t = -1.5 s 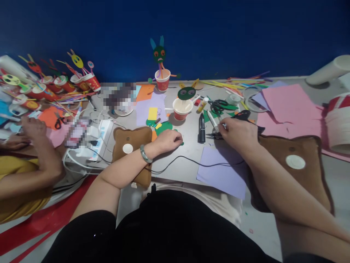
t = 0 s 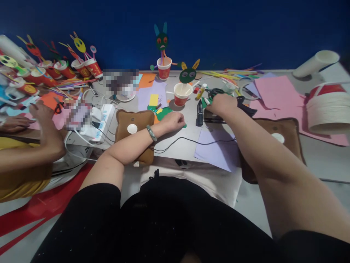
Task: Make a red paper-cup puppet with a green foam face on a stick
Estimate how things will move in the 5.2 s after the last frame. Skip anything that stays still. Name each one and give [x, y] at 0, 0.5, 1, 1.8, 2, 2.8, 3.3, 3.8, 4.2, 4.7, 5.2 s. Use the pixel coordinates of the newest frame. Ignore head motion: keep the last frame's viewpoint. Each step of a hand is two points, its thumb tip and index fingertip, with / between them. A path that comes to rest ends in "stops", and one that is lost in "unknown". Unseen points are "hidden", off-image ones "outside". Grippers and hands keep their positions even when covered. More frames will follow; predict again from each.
white marker pen: [211, 109] [213, 109] [197, 124] [191, 125] [189, 129] [193, 126] [200, 120] [188, 130] [196, 122] [204, 118] [207, 116]
left hand: [182, 124]/[181, 126] [178, 117]/[181, 118] [165, 115]/[169, 115] [171, 117]/[173, 118] [171, 118]/[174, 118] [170, 120]/[172, 122] [171, 120]/[173, 121] [173, 122]/[175, 122] [172, 123]/[175, 121] [172, 122]/[180, 114] [172, 121]/[174, 120]
right hand: [207, 107]/[214, 104] [208, 114]/[211, 115] [194, 129]/[192, 128] [186, 128]/[182, 126] [186, 130]/[182, 128] [192, 126]/[189, 124] [197, 123]/[198, 115] [186, 130]/[183, 126] [192, 125]/[189, 121] [200, 121]/[202, 112] [199, 117]/[198, 114]

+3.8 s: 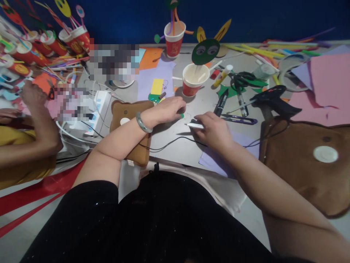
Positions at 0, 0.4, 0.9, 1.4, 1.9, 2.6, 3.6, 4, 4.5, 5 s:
white marker pen: [196, 126] [208, 116] [219, 112] [224, 110] [198, 123] [206, 137] [220, 117] [228, 110] [228, 113] [225, 132]
small green foam circle: [192, 123] [192, 123] [192, 123] [192, 123] [194, 122] [196, 119] [200, 114] [203, 113] [204, 113] [207, 116]
small green foam circle: [182, 116] [182, 116] [182, 116] [182, 116] [182, 116] [182, 116] [182, 116] [182, 116] [190, 113] [199, 111]
left hand: [178, 115]/[181, 114] [177, 116]/[181, 114] [177, 115]/[189, 104] [177, 113]/[180, 113] [177, 113]/[179, 115] [197, 123]/[186, 122] [175, 113]/[179, 113] [175, 113]/[179, 114] [180, 112]/[181, 114] [188, 113]/[189, 122]
right hand: [193, 125]/[190, 120] [202, 119]/[199, 114] [213, 115]/[218, 104] [212, 111]/[213, 106] [192, 125]/[191, 123] [195, 123]/[193, 125] [198, 115]/[200, 118] [199, 112]/[202, 114] [200, 113]/[203, 114] [205, 120]/[203, 124]

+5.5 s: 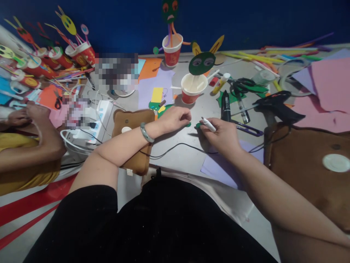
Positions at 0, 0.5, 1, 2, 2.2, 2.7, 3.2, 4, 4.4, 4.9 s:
white marker pen: [209, 125] [213, 122] [215, 115] [209, 128] [209, 127] [210, 124] [211, 124] [228, 126] [230, 144] [232, 139]
small green foam circle: [198, 126] [197, 124] [198, 123] [197, 124] [197, 124] [197, 124] [199, 125] [208, 122] [209, 128] [208, 123]
small green foam circle: [189, 124] [189, 123] [189, 124] [190, 125] [190, 125] [190, 126] [191, 126] [195, 118] [198, 122] [198, 119]
left hand: [187, 121]/[187, 123] [190, 121]/[188, 122] [195, 148]/[196, 129] [194, 152]/[193, 132] [194, 152]/[192, 132] [183, 123]/[185, 125] [187, 123]/[188, 125] [192, 118]/[191, 122] [190, 124]/[194, 128] [194, 121]/[193, 124]
right hand: [201, 126]/[197, 126] [203, 124]/[202, 120] [210, 124]/[212, 105] [199, 130]/[197, 126] [198, 128]/[196, 126] [198, 126]/[199, 125] [200, 129]/[203, 122] [206, 125]/[209, 127] [208, 139]/[209, 145] [208, 132]/[210, 139]

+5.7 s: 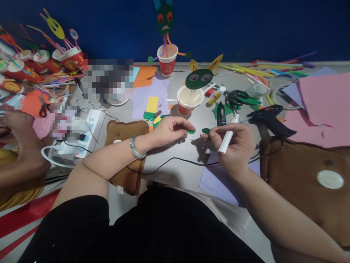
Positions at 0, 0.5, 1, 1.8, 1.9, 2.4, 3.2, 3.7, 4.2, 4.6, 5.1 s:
white marker pen: [229, 136] [220, 134] [210, 132] [215, 138] [212, 141] [204, 144] [213, 142] [221, 143] [212, 143] [209, 144] [207, 143]
small green foam circle: [206, 131] [200, 134] [195, 134] stops
left hand: [185, 133]/[191, 130] [190, 129]/[187, 135] [185, 132]/[182, 138] [187, 154]/[184, 153] [189, 155]/[185, 149] [192, 163]/[188, 147] [190, 164]/[188, 148] [189, 168]/[189, 148] [190, 167]/[189, 145] [190, 168]/[190, 145] [190, 172]/[192, 147]
right hand: [207, 132]/[217, 131] [200, 132]/[210, 129] [198, 135]/[201, 128] [204, 141]/[205, 140] [201, 143]/[201, 141] [201, 148]/[193, 140] [204, 142]/[198, 136] [206, 136]/[203, 133] [199, 138]/[199, 136] [196, 139]/[195, 138] [195, 139]/[193, 140]

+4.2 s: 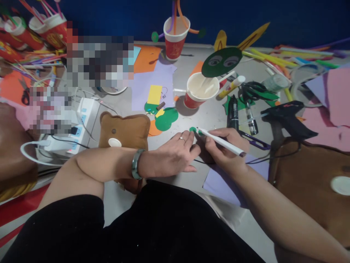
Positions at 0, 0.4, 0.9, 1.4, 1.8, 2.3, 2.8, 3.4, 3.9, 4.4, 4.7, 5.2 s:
white marker pen: [220, 142] [217, 142] [214, 142] [214, 142] [213, 142] [213, 142] [213, 142] [214, 142] stops
left hand: [193, 166]/[194, 142] [194, 167]/[194, 142] [193, 171]/[197, 144] stops
right hand: [206, 135]/[206, 133] [203, 137]/[201, 135] [201, 137]/[199, 137] [200, 136]/[198, 136] [200, 136]/[198, 137] [200, 137]/[198, 137] [200, 136]/[198, 137] [201, 137]/[200, 138] [201, 137]/[201, 139] stops

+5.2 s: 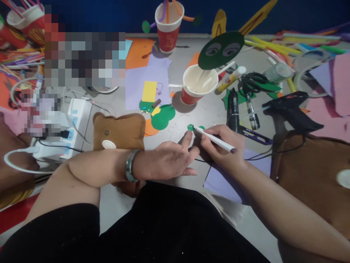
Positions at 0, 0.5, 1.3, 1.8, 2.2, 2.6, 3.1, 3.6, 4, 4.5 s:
white marker pen: [215, 140] [216, 140] [217, 142] [218, 142] [216, 139] [214, 138] [215, 139] [216, 141] [217, 141] [236, 134]
left hand: [194, 172]/[192, 146] [194, 171]/[191, 147] [194, 170]/[192, 146] [194, 170]/[193, 145] [194, 171]/[193, 147] [195, 172]/[192, 146] [194, 170]/[192, 146] [194, 170]/[193, 146] [193, 169]/[193, 145] [191, 164]/[186, 144]
right hand: [201, 134]/[202, 136] [203, 135]/[204, 137] [202, 136]/[202, 137] [202, 137]/[202, 138] [201, 134]/[201, 133] [198, 133]/[197, 134] [199, 134]/[199, 136] [201, 137]/[200, 137] [200, 137]/[201, 137] [219, 129]/[215, 124]

